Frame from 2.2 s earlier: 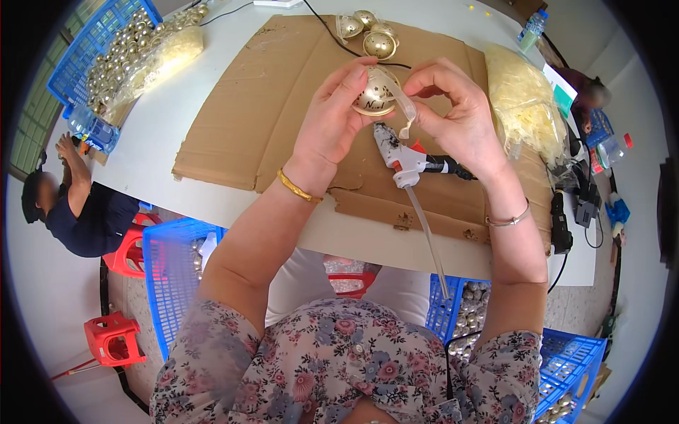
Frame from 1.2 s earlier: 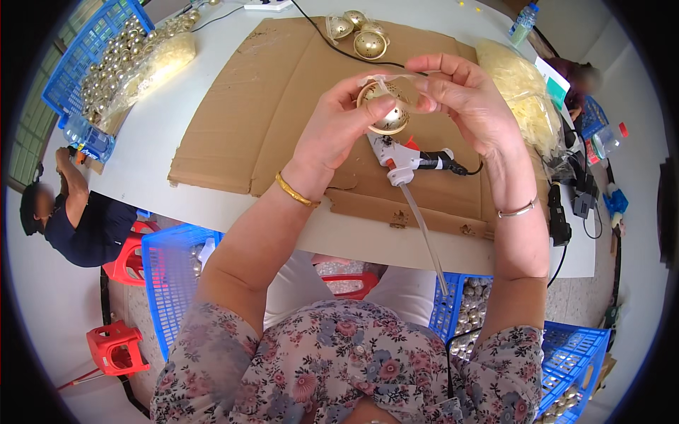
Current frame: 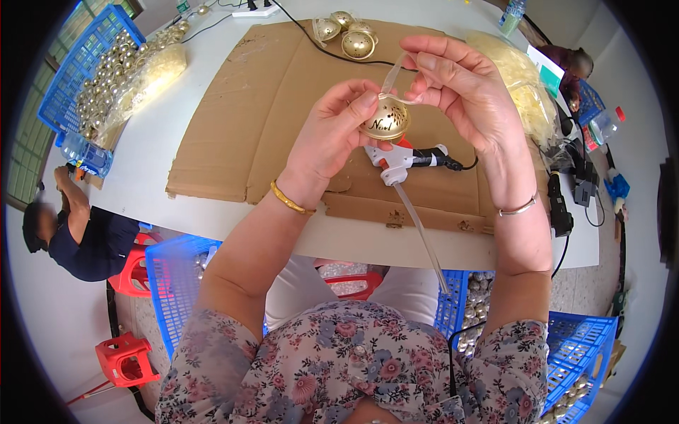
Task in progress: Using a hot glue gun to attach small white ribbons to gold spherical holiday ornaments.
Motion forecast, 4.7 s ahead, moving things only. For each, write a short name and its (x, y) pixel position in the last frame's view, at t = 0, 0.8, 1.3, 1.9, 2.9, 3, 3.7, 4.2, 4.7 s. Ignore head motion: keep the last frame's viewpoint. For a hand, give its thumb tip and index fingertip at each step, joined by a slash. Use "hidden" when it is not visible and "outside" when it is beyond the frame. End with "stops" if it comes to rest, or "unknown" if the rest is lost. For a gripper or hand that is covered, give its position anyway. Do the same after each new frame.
gold ball ornament with ribbon loop: (386, 119) (383, 111) (390, 122) (398, 129) (366, 83) (336, 70) (333, 54) (346, 82) (365, 98)
white hot glue gun: (394, 158) (394, 158) (394, 158) (394, 158) (394, 158) (394, 158) (386, 151) (427, 103) (414, 91)
left hand: (377, 98)/(382, 89) (394, 113)/(390, 79) (397, 122)/(398, 97) (406, 153)/(405, 103) (374, 91)/(364, 60) (334, 66)/(331, 51) (351, 68)/(334, 54) (362, 99)/(348, 71) (379, 119)/(370, 82)
right hand: (425, 59)/(404, 42) (425, 66)/(403, 37) (448, 50)/(438, 25) (438, 46)/(430, 40) (402, 92)/(394, 84) (408, 106)/(396, 90) (444, 149)/(421, 125) (468, 133)/(440, 97) (459, 119)/(429, 96)

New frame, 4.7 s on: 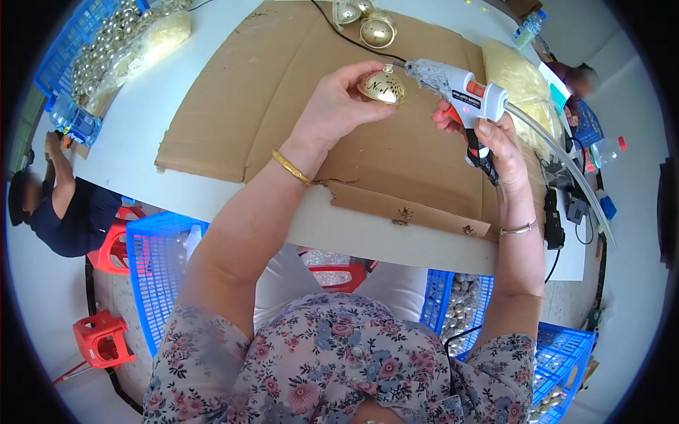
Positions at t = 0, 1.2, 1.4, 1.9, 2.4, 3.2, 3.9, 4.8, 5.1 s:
gold ball ornament with ribbon loop: (382, 87) (376, 86) (375, 85) (373, 82) (373, 84) (371, 84) (348, 69) stops
white hot glue gun: (458, 90) (444, 94) (443, 93) (445, 90) (443, 92) (444, 92) (433, 118) (411, 141) (411, 141)
right hand: (482, 124)/(449, 96) (457, 124)/(438, 108) (457, 124)/(439, 108) (461, 121)/(442, 110) (453, 125)/(440, 110) (455, 125)/(442, 111) (448, 153)/(441, 115) (536, 119)/(538, 96) (550, 142)/(547, 135)

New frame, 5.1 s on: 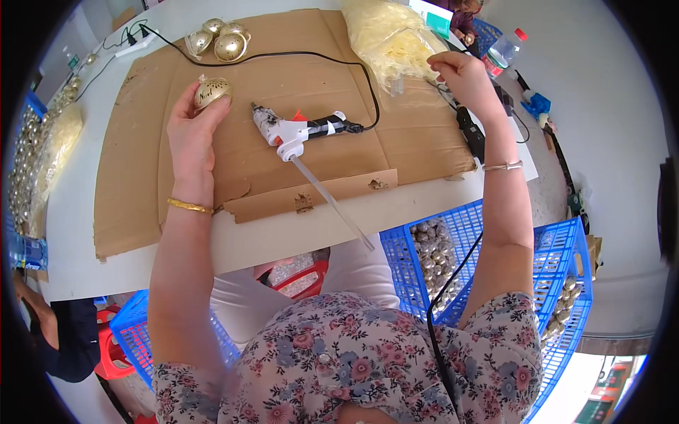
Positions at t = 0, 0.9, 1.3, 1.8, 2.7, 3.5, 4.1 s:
gold ball ornament with ribbon loop: (212, 93) (210, 98) (217, 94) (217, 95) (225, 96) (237, 90) (248, 95)
small sheer white ribbon bow: hidden hidden hidden hidden (407, 85) (237, 94) (242, 76)
left hand: (224, 98)/(203, 83) (226, 104)/(205, 86) (230, 102)/(209, 83) (229, 101)/(210, 84) (241, 104)/(217, 84) (260, 108)/(238, 71) (263, 107)/(241, 72)
right hand: (438, 65)/(433, 60) (425, 66)/(422, 65) (427, 81)/(425, 84) (423, 101)/(420, 91) (419, 90)/(416, 87) (255, 91)/(249, 86) (260, 75)/(258, 69)

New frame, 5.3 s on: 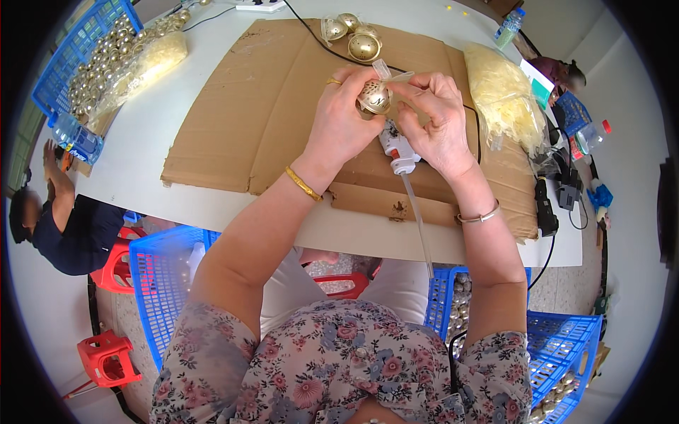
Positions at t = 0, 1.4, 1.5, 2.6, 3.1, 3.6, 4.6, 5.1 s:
gold ball ornament with ribbon loop: (373, 98) (372, 97) (374, 97) (408, 93) (616, 152) (492, 312) hidden hidden
small sheer white ribbon bow: (386, 76) (387, 78) (388, 78) (411, 72) (605, 141) hidden hidden hidden
left hand: (376, 110)/(377, 77) (374, 107)/(373, 78) (375, 107)/(375, 79) (398, 116)/(392, 75) (376, 100)/(367, 83) (335, 82)/(331, 78) (347, 76)/(356, 90) (357, 79)/(370, 91)
right hand: (410, 107)/(396, 88) (409, 110)/(396, 88) (409, 110)/(396, 88) (396, 103)/(413, 85) (620, 164)/(618, 146) (500, 308)/(496, 311) (573, 192)/(576, 177) (383, 90)/(383, 82)

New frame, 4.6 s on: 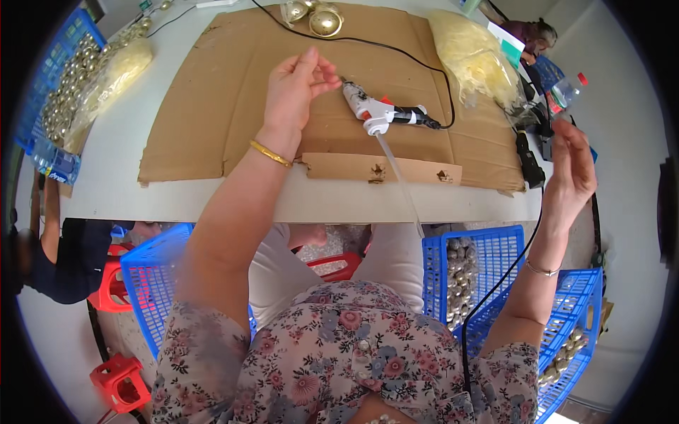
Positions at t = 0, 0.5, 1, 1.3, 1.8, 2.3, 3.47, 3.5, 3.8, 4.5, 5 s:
gold ball ornament with ribbon loop: (325, 22) (325, 22) (323, 24) (330, 23) (361, 44) (364, 58) (360, 77) (360, 77) (361, 77) (354, 80) (354, 82)
left hand: (313, 51)/(324, 64) (323, 53)/(338, 63) (316, 61)/(314, 61) (329, 66)/(319, 60) (357, 63)/(346, 48) (372, 78)/(362, 50) (356, 77)/(352, 53) (356, 77)/(353, 53) (354, 76)/(354, 51) (342, 63)/(363, 56) (369, 86)/(363, 61)
right hand: (556, 139)/(557, 124) (351, 60)/(350, 53) (318, 19)/(342, 9) (318, 29)/(345, 10) (375, 28)/(353, 25) (377, 60)/(362, 37) (390, 33)/(380, 41) (390, 32)/(380, 41) (390, 30)/(378, 40) (396, 28)/(386, 32) (405, 24)/(392, 26)

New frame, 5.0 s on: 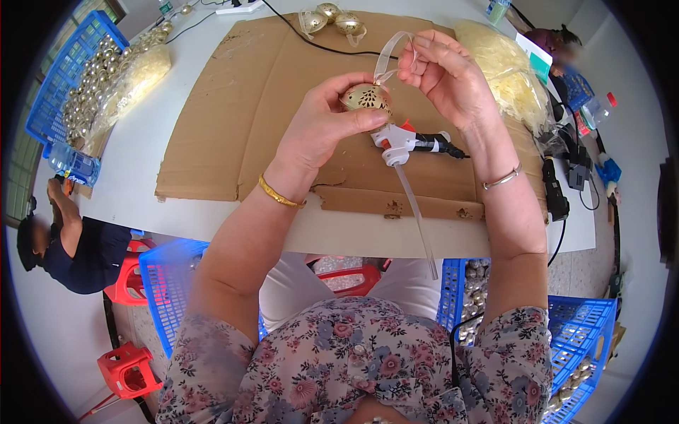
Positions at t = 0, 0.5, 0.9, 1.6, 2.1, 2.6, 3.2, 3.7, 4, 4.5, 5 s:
gold ball ornament with ribbon loop: (366, 106) (363, 106) (363, 110) (377, 126) (377, 118) (370, 114) (382, 129) (338, 79) (342, 85) (350, 92) (356, 98)
white hot glue gun: (395, 141) (395, 141) (395, 141) (395, 141) (395, 141) (395, 141) (395, 141) (395, 141) (389, 137) (457, 99) (440, 92)
left hand: (382, 112)/(378, 80) (380, 112)/(373, 82) (378, 117)/(373, 86) (387, 137)/(394, 98) (390, 144)/(388, 86) (378, 127)/(376, 87) (394, 161)/(405, 106) (346, 93)/(343, 55) (349, 101)/(341, 63) (350, 105)/(348, 68) (360, 114)/(358, 73)
right hand: (422, 40)/(408, 42) (426, 56)/(407, 36) (428, 84)/(418, 77) (409, 47)/(402, 54) (413, 48)/(407, 51) (433, 57)/(420, 51) (390, 63)/(386, 67) (415, 89)/(400, 73) (418, 157)/(399, 115) (473, 144)/(447, 108) (465, 129)/(430, 99)

